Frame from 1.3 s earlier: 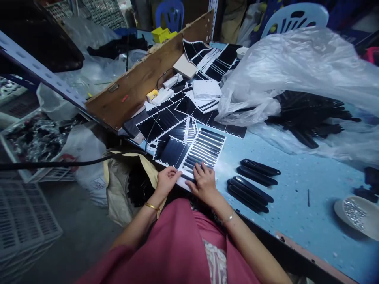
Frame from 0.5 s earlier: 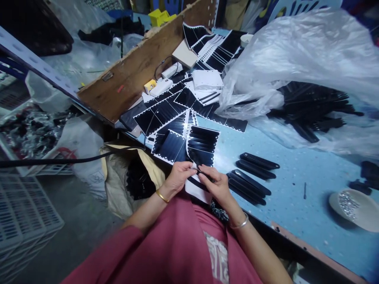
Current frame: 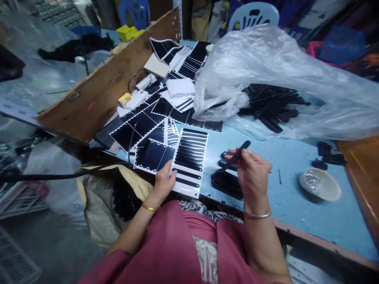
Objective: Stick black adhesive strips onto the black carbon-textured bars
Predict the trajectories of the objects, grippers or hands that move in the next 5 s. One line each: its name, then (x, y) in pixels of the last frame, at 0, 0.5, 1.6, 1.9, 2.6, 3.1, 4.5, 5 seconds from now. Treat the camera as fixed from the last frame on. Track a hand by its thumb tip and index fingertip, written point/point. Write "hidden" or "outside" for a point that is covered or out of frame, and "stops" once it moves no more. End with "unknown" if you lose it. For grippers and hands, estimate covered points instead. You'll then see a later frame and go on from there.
white backing sheet of black strips: (189, 162) (190, 153) stops
black adhesive strip: (236, 156) (228, 174) (246, 158) (237, 174) (231, 163) stops
black carbon-textured bar: (227, 165) (227, 165) (234, 166) (229, 173) (229, 177) stops
left hand: (177, 170)/(175, 162) (233, 167)/(225, 172) (226, 160)/(227, 157) (224, 165)/(224, 166) (224, 160)/(226, 154) (224, 159)/(226, 156) (227, 155)/(226, 155) (228, 155)/(227, 154)
right hand: (242, 151)/(237, 152) (231, 176)/(230, 169) (258, 164)/(257, 162) (252, 176)/(249, 177) (248, 165)/(244, 165) (244, 162)/(243, 165) (243, 161)/(240, 161) (244, 162)/(240, 160)

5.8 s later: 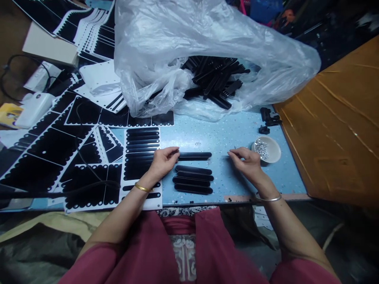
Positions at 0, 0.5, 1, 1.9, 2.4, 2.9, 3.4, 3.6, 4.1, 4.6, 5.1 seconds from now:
black adhesive strip: (195, 155) (202, 155) (202, 155) (202, 155) (203, 155) (200, 155) (199, 155) hidden hidden hidden hidden
black carbon-textured bar: (195, 157) (204, 158) (205, 156) (204, 156) (204, 156) (200, 157) (200, 157) (196, 161) (194, 162) (195, 170) (197, 165)
left hand: (180, 154)/(180, 150) (195, 161)/(196, 154) (195, 158)/(201, 152) (196, 157)/(203, 154) (195, 158)/(203, 156) (194, 158)/(198, 160) (192, 150)/(193, 147) (194, 158)/(197, 157) (190, 159)/(195, 159) (177, 199)/(185, 165) (180, 193)/(181, 158)
right hand: (230, 153)/(229, 154) (209, 160)/(209, 149) (208, 158)/(205, 153) (206, 159)/(203, 154) (207, 159)/(202, 160) (204, 159)/(200, 156) (206, 149)/(205, 148) (199, 156)/(198, 157) (197, 157)/(198, 157) (204, 199)/(208, 166) (209, 197)/(210, 167)

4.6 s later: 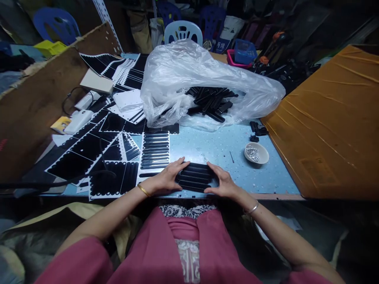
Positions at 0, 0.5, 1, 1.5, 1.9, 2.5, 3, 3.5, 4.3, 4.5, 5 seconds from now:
black carbon-textured bar: (196, 166) (197, 162) (194, 153) (193, 150) stops
black carbon-textured bar: (195, 170) (197, 167) (195, 157) (193, 154) stops
black carbon-textured bar: (195, 175) (196, 172) (195, 162) (195, 159) stops
black carbon-textured bar: (194, 180) (195, 177) (195, 167) (196, 165) (195, 163) (194, 165) (194, 165) (194, 165) stops
black carbon-textured bar: (194, 185) (196, 182) (196, 173) (195, 173) (193, 173) (194, 176) (193, 174) (193, 174) (195, 172) (194, 167) (193, 166)
black carbon-textured bar: (193, 189) (195, 187) (196, 178) (194, 178) (194, 178) (194, 180) (192, 178) (192, 178) (195, 176) (194, 171) (193, 170)
left hand: (181, 191)/(188, 162) (184, 183)/(185, 156) (184, 147)/(180, 167) (185, 158)/(177, 162) (184, 158)/(177, 162) (183, 179)/(182, 180) (181, 164)/(175, 167) (182, 169)/(183, 170) (181, 177)/(181, 177) (181, 170)/(180, 168) (180, 144)/(181, 142)
right hand: (204, 191)/(207, 163) (208, 189)/(209, 164) (207, 150)/(209, 167) (207, 158)/(209, 166) (204, 164)/(209, 170) (204, 178)/(203, 177) (207, 163)/(208, 167) (207, 167)/(207, 166) (206, 175)/(207, 173) (207, 170)/(208, 163) (212, 141)/(204, 143)

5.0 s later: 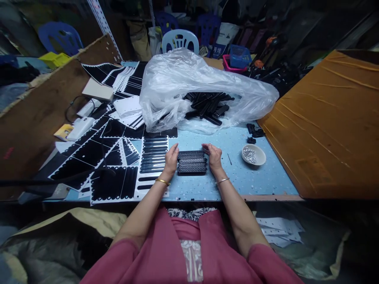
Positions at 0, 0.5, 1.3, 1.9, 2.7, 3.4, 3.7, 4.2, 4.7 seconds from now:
white backing sheet of black strips: (153, 164) (153, 164) (157, 167) (157, 169) (155, 170) (159, 170) (154, 171) stops
black adhesive strip: (147, 187) (147, 187) (147, 187) (147, 187) (155, 187) (172, 176) (187, 179) (182, 203) (189, 204)
black carbon-textured bar: (191, 153) (195, 159) (190, 165) stops
black carbon-textured bar: (191, 157) (195, 163) stops
black carbon-textured bar: (192, 161) (195, 167) stops
black carbon-textured bar: (192, 165) (195, 171) stops
black carbon-textured bar: (192, 169) (195, 176) stops
black carbon-textured bar: (192, 173) (195, 180) (186, 192) stops
left hand: (178, 148)/(180, 145) (182, 155)/(186, 156) (143, 212)/(153, 200) (134, 196)/(135, 198) (145, 202)/(148, 199) (138, 196)/(141, 199) (130, 200)/(127, 195) (172, 207)/(171, 207) (176, 204)/(176, 206)
right hand: (210, 144)/(202, 146) (207, 150)/(200, 154) (157, 211)/(151, 201) (157, 206)/(155, 207) (153, 199)/(149, 196) (166, 175)/(168, 171) (180, 187)/(181, 180) (178, 214)/(172, 206) unknown

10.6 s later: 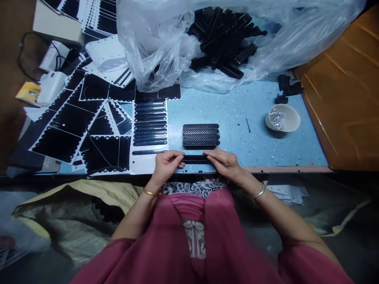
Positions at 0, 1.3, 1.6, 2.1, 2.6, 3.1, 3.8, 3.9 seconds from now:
white backing sheet of black strips: (150, 134) (150, 134) (150, 134) (153, 153) (150, 159) (145, 154) (142, 150) (142, 150)
black adhesive strip: (149, 152) (149, 152) (149, 152) (149, 152) (152, 165) (208, 139) (200, 157) (198, 157)
left hand: (185, 156)/(184, 156) (139, 191)/(150, 177) (136, 200)/(130, 186) (139, 186)/(140, 182) (140, 183)/(143, 177) (132, 178)/(118, 170) (189, 155)/(187, 160) (187, 153)/(186, 157)
right hand: (210, 158)/(203, 154) (180, 184)/(173, 179) (152, 183)/(148, 172) (148, 180)/(147, 173) (146, 171)/(144, 174) (195, 141)/(194, 142) (211, 164)/(205, 158) (213, 163)/(207, 158)

